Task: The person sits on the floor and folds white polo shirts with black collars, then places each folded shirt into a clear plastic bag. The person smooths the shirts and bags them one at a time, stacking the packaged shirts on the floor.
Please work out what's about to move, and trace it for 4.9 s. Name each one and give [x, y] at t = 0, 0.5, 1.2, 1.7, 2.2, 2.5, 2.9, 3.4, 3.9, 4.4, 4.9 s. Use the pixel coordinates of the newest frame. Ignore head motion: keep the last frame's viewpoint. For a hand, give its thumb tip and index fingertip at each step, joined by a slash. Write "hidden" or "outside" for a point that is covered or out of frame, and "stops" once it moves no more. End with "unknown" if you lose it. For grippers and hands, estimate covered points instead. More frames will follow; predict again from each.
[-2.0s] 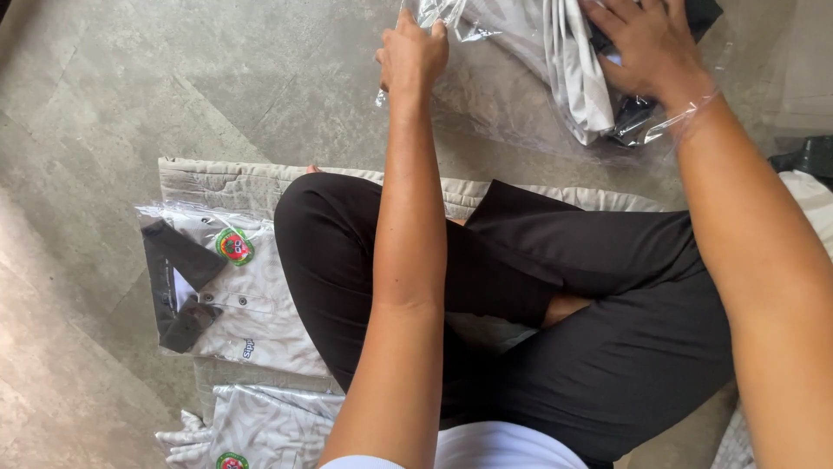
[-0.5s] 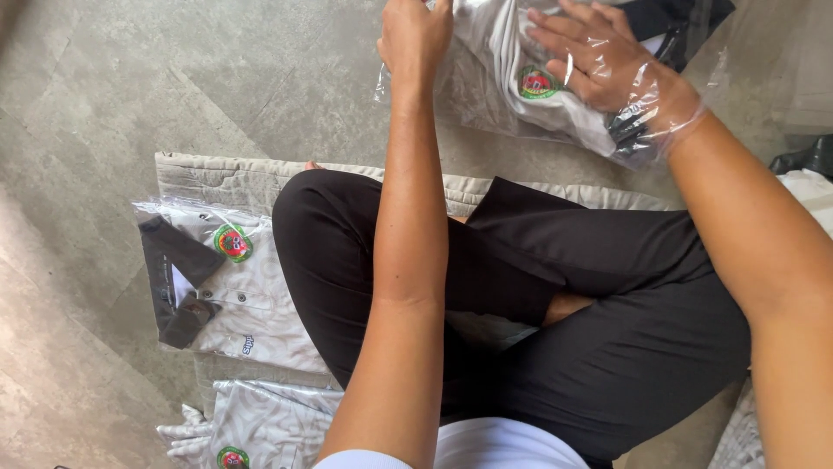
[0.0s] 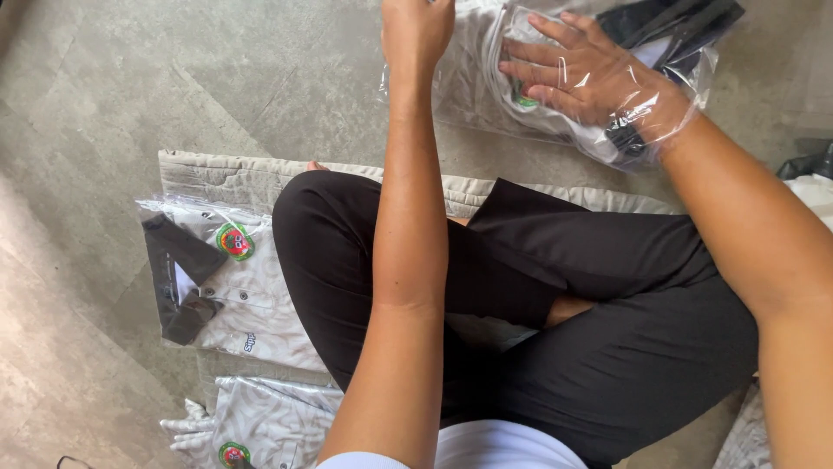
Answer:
folded white polo shirt with black collar: [586, 72] [593, 69] [564, 68] [566, 69] [573, 77] [582, 71] [587, 75] [584, 73] [570, 60] [578, 74] [570, 72]
clear plastic bag: [540, 72] [542, 70] [545, 72] [546, 71] [565, 79] [570, 70] [569, 72] [565, 74] [567, 82] [576, 95] [564, 92]
left hand: outside [475, 5]/[465, 10] outside/[458, 11] [478, 17]/[455, 26] [453, 17]/[446, 35] [469, 78]/[453, 101] [518, 140]/[500, 161] [508, 115]/[511, 118] [480, 67]/[459, 51] [568, 136]/[540, 86] [575, 121]/[572, 121]
right hand: [538, 92]/[504, 68] [514, 106]/[484, 75] [540, 75]/[533, 21] [530, 83]/[505, 36] unknown

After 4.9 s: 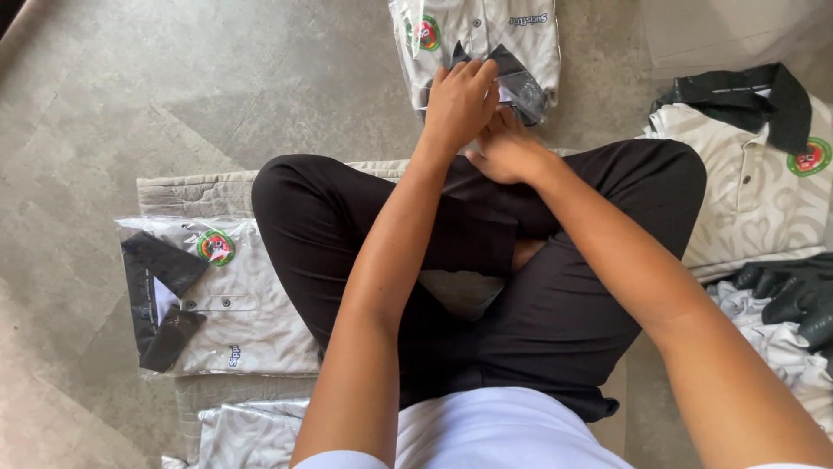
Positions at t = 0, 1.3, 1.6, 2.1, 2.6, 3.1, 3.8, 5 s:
folded white polo shirt with black collar: [478, 42] [468, 6] outside outside outside outside [438, 36] [426, 30]
clear plastic bag: [478, 59] [472, 21] [474, 10] [473, 16] [476, 19] [472, 23] [441, 63] [431, 51]
left hand: [492, 82]/[489, 81] [523, 96]/[538, 79] [528, 89]/[541, 71] [528, 86]/[540, 68] [423, 66]/[412, 67] [409, 104]/[402, 108] [354, 96]/[349, 82] [435, 85]/[409, 73]
right hand: [474, 154]/[469, 118] [442, 61]/[450, 19] [442, 48]/[448, 6] [437, 42]/[447, 1] [453, 118]/[456, 76] [477, 135]/[478, 141] [526, 96]/[534, 95] [543, 24]/[546, 15]

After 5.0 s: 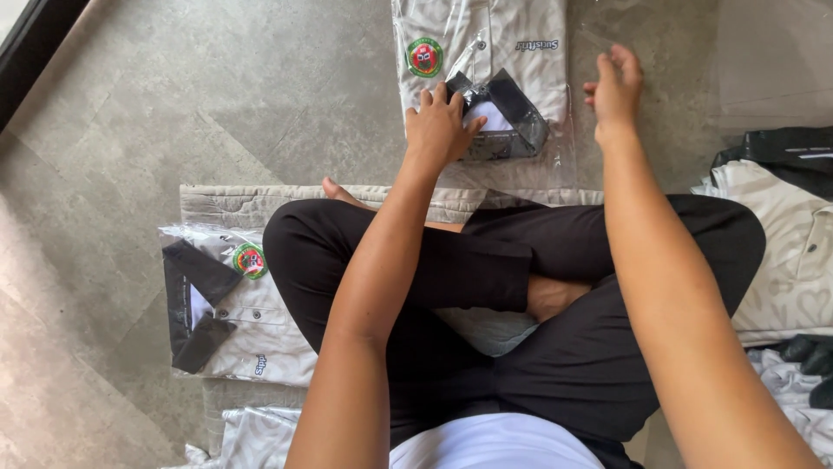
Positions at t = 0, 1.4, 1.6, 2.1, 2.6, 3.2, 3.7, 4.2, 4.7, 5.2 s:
clear plastic bag: hidden [388, 64] [275, 82] [210, 96] [284, 72] stops
left hand: [484, 118]/[457, 101] [379, 84]/[356, 48] [292, 90]/[276, 130] [329, 67]/[324, 75] [424, 77]/[412, 73] [444, 76]/[426, 48] [481, 101]/[455, 58] [481, 100]/[456, 58] [481, 99]/[457, 58] [474, 88]/[457, 51]
right hand: [605, 58]/[609, 48] [520, 75]/[506, 76] [523, 72]/[513, 77] [543, 58]/[539, 73] [556, 73]/[571, 60] [572, 74]/[590, 50] [510, 90]/[530, 48] [509, 88]/[530, 50] [510, 88]/[530, 50] [520, 82]/[545, 45]

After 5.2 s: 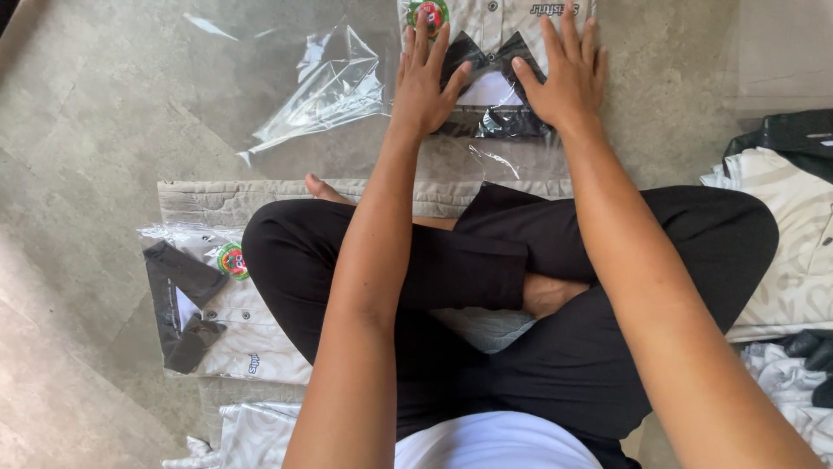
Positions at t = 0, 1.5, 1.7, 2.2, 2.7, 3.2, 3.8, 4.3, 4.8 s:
folded white polo shirt with black collar: [493, 44] [493, 44] [493, 44] [493, 44] [493, 44] [493, 44] [494, 39] [491, 31] [482, 29]
clear plastic bag: [493, 70] [493, 70] [493, 70] [493, 70] [493, 70] [493, 70] [495, 64] [493, 59] [490, 53]
left hand: [467, 67]/[447, 25] [464, 71]/[437, 26] [460, 71]/[432, 27] [458, 64]/[435, 26] [485, 87]/[472, 41] [471, 120]/[458, 118] [454, 120]/[438, 129] [460, 125]/[436, 114] [594, 38]/[567, 26]
right hand: [517, 61]/[546, 17] [504, 67]/[521, 27] [502, 71]/[515, 33] [512, 57]/[526, 24] [495, 76]/[511, 33] [527, 94]/[538, 108] [566, 108]/[579, 125] [566, 93]/[567, 105] [569, 80]/[579, 94]

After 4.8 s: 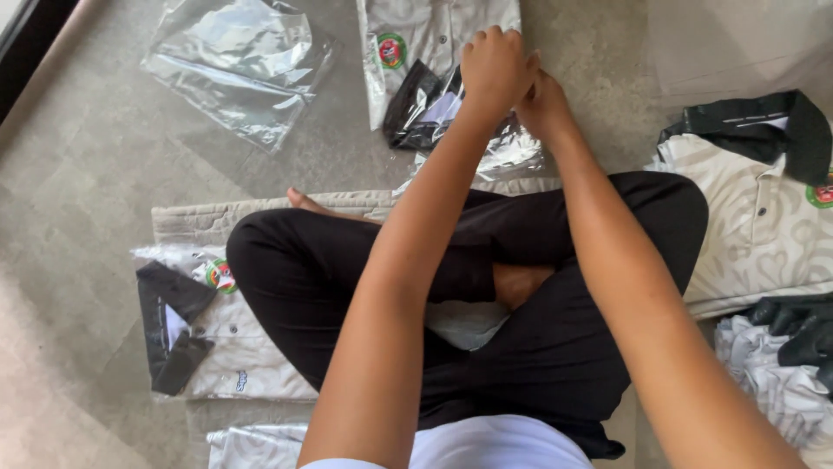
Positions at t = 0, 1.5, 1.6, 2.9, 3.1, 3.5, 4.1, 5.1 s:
folded white polo shirt with black collar: [440, 59] [522, 54] [479, 54] [442, 70] stops
clear plastic bag: [449, 78] [521, 70] [477, 73] [447, 88] stops
left hand: [530, 54]/[507, 47] outside [415, 23]/[416, 27] [443, 84]/[418, 60] [451, 89]/[430, 59] [450, 87]/[429, 56] [442, 57]/[423, 32] [425, 151]/[426, 118]
right hand: [514, 90]/[523, 100] [613, 23]/[584, 39] [602, 28]/[579, 39] [507, 85]/[523, 57] [463, 102]/[471, 64] [456, 102]/[464, 65] [449, 72]/[457, 36] [491, 148]/[484, 119]

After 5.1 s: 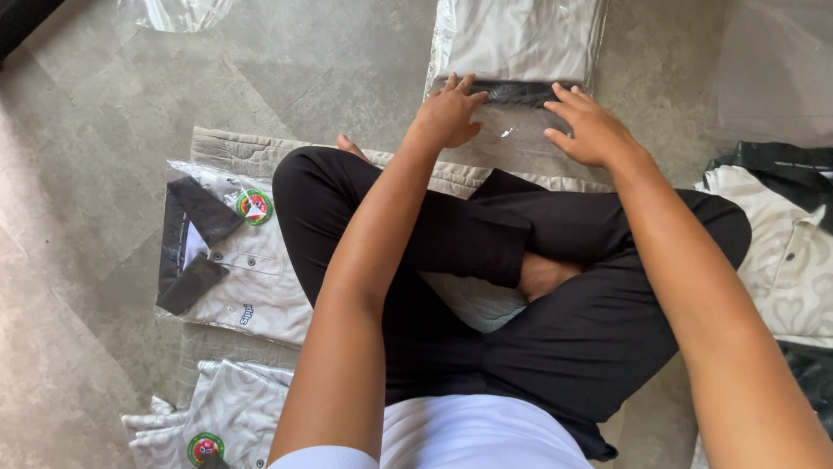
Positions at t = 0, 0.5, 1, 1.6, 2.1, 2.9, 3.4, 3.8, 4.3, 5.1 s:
left hand: [478, 126]/[485, 93] [471, 154]/[477, 126] [467, 124]/[475, 125] [455, 125]/[456, 94] [435, 86]/[439, 92] [431, 72]/[434, 78] [431, 67]/[431, 74] [427, 62]/[426, 69] [474, 65]/[468, 51] [464, 99]/[470, 67]
right hand: [548, 133]/[546, 105] [542, 146]/[543, 126] [535, 170]/[542, 131] [557, 119]/[551, 113] [570, 119]/[561, 113] [587, 87]/[583, 90] [543, 103]/[544, 92] [535, 121]/[530, 89] [538, 117]/[537, 82] [543, 114]/[552, 80]

